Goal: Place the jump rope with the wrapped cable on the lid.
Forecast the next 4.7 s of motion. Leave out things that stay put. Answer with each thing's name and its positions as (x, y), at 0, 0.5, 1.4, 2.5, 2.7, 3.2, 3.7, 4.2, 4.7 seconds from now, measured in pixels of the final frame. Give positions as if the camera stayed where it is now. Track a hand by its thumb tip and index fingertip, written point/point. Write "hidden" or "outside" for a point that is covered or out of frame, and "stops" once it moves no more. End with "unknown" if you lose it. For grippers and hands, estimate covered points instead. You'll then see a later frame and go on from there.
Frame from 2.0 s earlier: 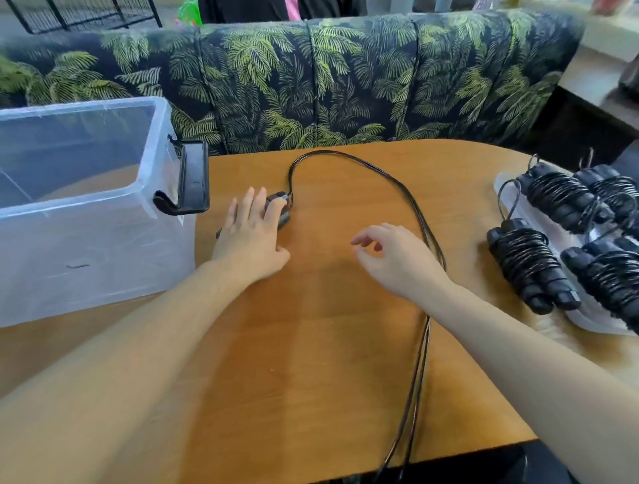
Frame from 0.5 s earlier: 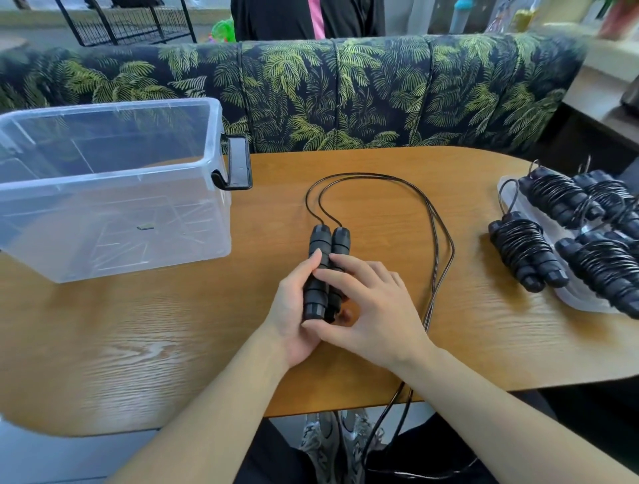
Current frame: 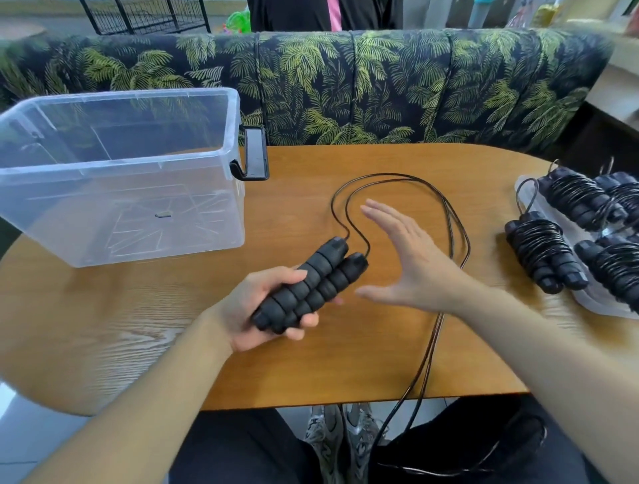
black jump rope: (310, 285) (298, 293) (297, 237) (327, 250) (341, 264) (360, 302) (331, 264) (315, 259) (313, 257)
left hand: (313, 278)/(341, 274) (295, 285)/(322, 289) (286, 240)/(310, 236) (325, 277)/(334, 271) (332, 295)/(343, 297) (345, 318)/(353, 296) (329, 290)/(334, 276) (310, 288)/(318, 269) (293, 264)/(327, 271)
right hand: (358, 291)/(362, 207) (347, 255)/(377, 252) (309, 245)/(311, 251) (369, 276)/(388, 284) (359, 277)/(382, 275) (333, 264)/(338, 260) (315, 279)/(300, 277) (329, 288)/(328, 302) (367, 286)/(375, 298)

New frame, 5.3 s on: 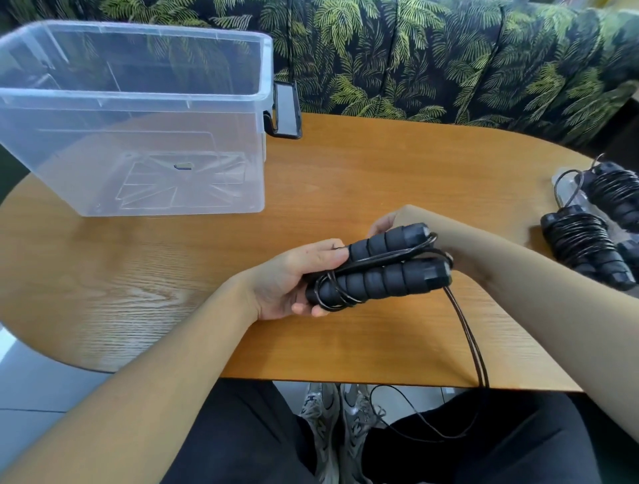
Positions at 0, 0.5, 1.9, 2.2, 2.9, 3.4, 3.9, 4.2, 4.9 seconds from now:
black jump rope: (379, 269) (391, 286) (341, 225) (346, 235) (379, 300) (361, 273) (336, 240) (337, 242) (359, 287)
left hand: (355, 256)/(360, 276) (375, 278)/(374, 281) (319, 230)/(347, 241) (324, 237)/(347, 242) (367, 294)/(359, 282) (360, 265)/(361, 261) (326, 231)/(342, 241) (320, 222)/(348, 241) (350, 263)/(368, 289)
right hand: (381, 251)/(380, 256) (346, 223)/(368, 242) (402, 282)/(387, 299) (370, 284)/(387, 298) (354, 257)/(372, 266) (364, 226)/(359, 225) (370, 264)/(360, 290) (372, 272)/(406, 295) (379, 279)/(373, 276)

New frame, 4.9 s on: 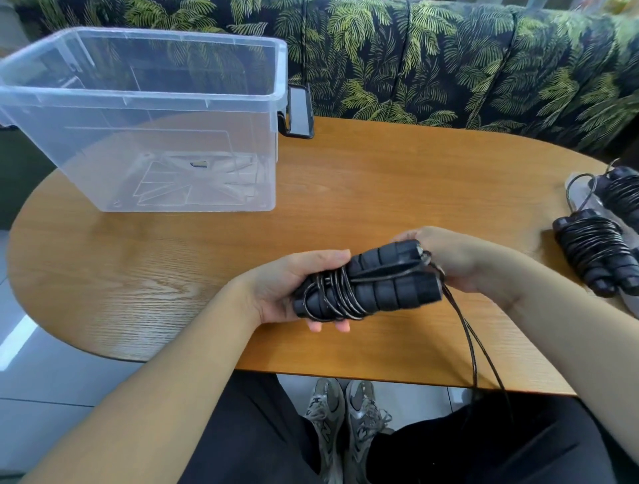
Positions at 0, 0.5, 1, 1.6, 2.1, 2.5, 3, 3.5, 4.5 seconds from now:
black jump rope: (367, 283) (370, 302) (342, 255) (322, 244) (361, 295) (360, 300) (340, 278) (332, 265) (352, 309)
left hand: (359, 259)/(377, 285) (371, 288)/(378, 289) (344, 238)/(354, 249) (307, 228)/(340, 241) (363, 274)/(373, 277) (375, 281)/(372, 285) (349, 255)/(351, 265) (335, 227)/(357, 261) (375, 287)/(378, 297)
right hand: (388, 276)/(382, 274) (353, 256)/(369, 270) (376, 246)/(377, 251) (389, 268)/(417, 287) (374, 259)/(381, 263) (356, 249)/(372, 255) (388, 252)/(367, 247) (379, 274)/(376, 296) (357, 260)/(371, 257)

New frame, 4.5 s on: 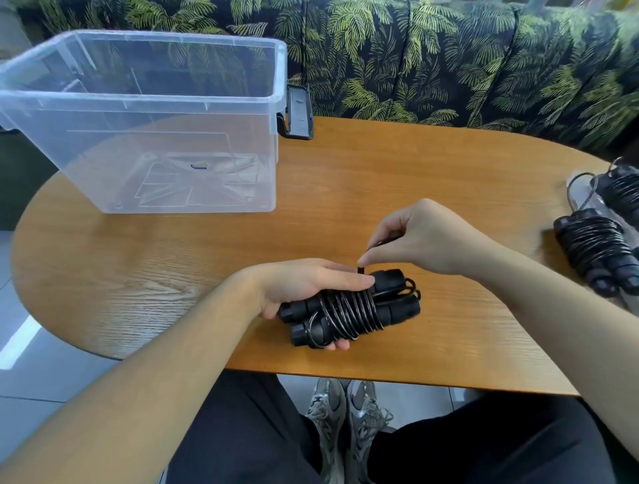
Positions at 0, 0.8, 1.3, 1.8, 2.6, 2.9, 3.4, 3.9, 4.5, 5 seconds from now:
black jump rope: (351, 309) (336, 285) (354, 295) (377, 296) (387, 282) (389, 284) (381, 283) (366, 286) (384, 294) (387, 290)
left hand: (375, 288)/(378, 297) (335, 241)/(358, 262) (368, 263)/(366, 272) (379, 272)/(370, 266) (392, 253)/(376, 257) (393, 249)/(378, 259) (380, 252)/(374, 260) (370, 253)/(381, 270) (389, 267)/(381, 266) (394, 260)/(382, 266)
right hand: (356, 261)/(370, 258) (410, 271)/(388, 272) (402, 279)/(393, 276) (406, 264)/(386, 256) (441, 232)/(437, 200) (421, 262)/(420, 220) (412, 258)/(400, 232) (405, 250)/(400, 240) (404, 262)/(407, 260) (405, 257)/(419, 237)

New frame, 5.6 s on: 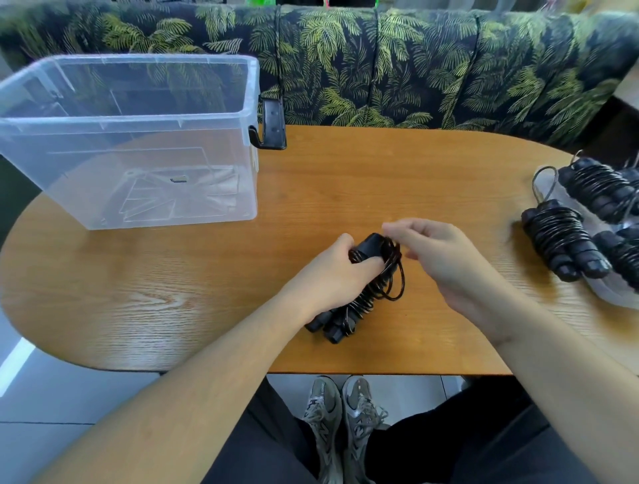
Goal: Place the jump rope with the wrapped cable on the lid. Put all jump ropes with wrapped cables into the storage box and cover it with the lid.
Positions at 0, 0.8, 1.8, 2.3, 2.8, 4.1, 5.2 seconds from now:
black jump rope: (359, 286) (474, 265) (621, 230) (483, 149) (483, 149) (548, 242) (589, 222)
clear plastic storage box: (138, 142) (138, 142) (138, 142) (138, 142) (178, 149) (285, 186) (285, 186)
black jump rope: (563, 239) (563, 239) (563, 239) (563, 239) (563, 239) (565, 244) (547, 268)
left hand: (384, 256)/(366, 263) (449, 253)/(418, 225) (431, 233)/(442, 221) (159, 165)/(142, 132) (159, 130)/(174, 136) (554, 234)/(508, 209) (607, 210)/(562, 216)
right hand: (385, 220)/(382, 232) (454, 256)/(447, 241) (487, 230)/(476, 213) (286, 174)/(267, 135) (280, 140)/(281, 139) (579, 226)/(573, 203) (558, 251)/(559, 252)

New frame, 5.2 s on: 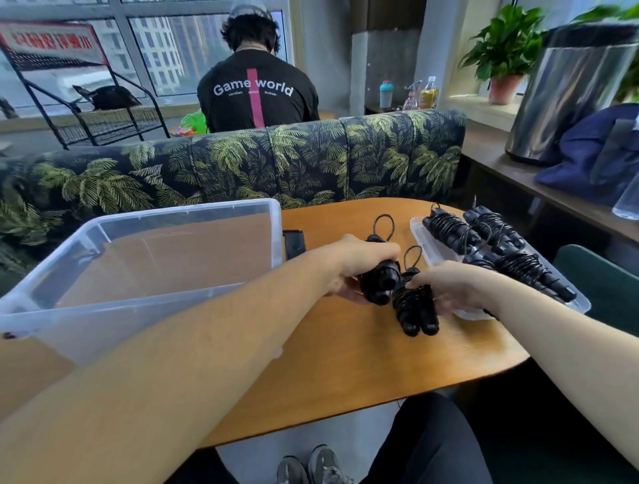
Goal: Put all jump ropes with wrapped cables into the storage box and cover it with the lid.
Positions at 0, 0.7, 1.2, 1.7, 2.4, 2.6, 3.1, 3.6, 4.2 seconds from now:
black jump rope: (378, 271) (154, 229) (116, 287) (146, 323) (156, 309) stops
black jump rope: (415, 301) (286, 215) (192, 283) (198, 313) (193, 299) stops
black jump rope: (481, 265) (481, 265) (481, 265) (481, 265) (481, 265) (481, 265) (481, 265) (487, 294) (412, 246)
black jump rope: (534, 274) (534, 274) (534, 274) (534, 274) (534, 274) (534, 274) (534, 274) (533, 276) (470, 254)
left hand: (397, 259)/(382, 266) (183, 216)/(176, 215) (148, 299)/(131, 266) (151, 322)/(160, 286) (245, 230)/(240, 233) (321, 215)/(312, 211) (481, 265)/(461, 244) (510, 283)/(482, 258) (433, 239)/(435, 215)
right hand: (410, 288)/(417, 287) (272, 191)/(261, 178) (180, 278)/(179, 261) (184, 300)/(180, 289) (242, 219)/(236, 217) (334, 216)/(329, 211) (508, 255)/(493, 248) (504, 273)/(503, 254) (450, 236)/(452, 228)

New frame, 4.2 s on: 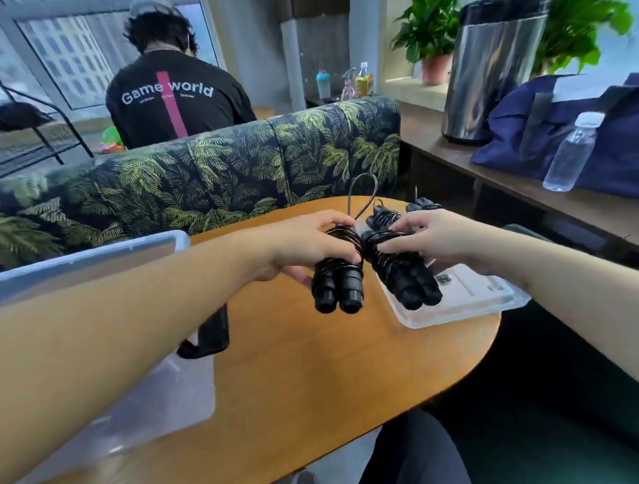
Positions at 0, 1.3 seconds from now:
black jump rope: (338, 267) (125, 359)
black jump rope: (401, 265) (172, 332)
left hand: (358, 258)/(360, 226) (127, 358)/(142, 313)
right hand: (378, 248)/(383, 237) (116, 341)/(135, 312)

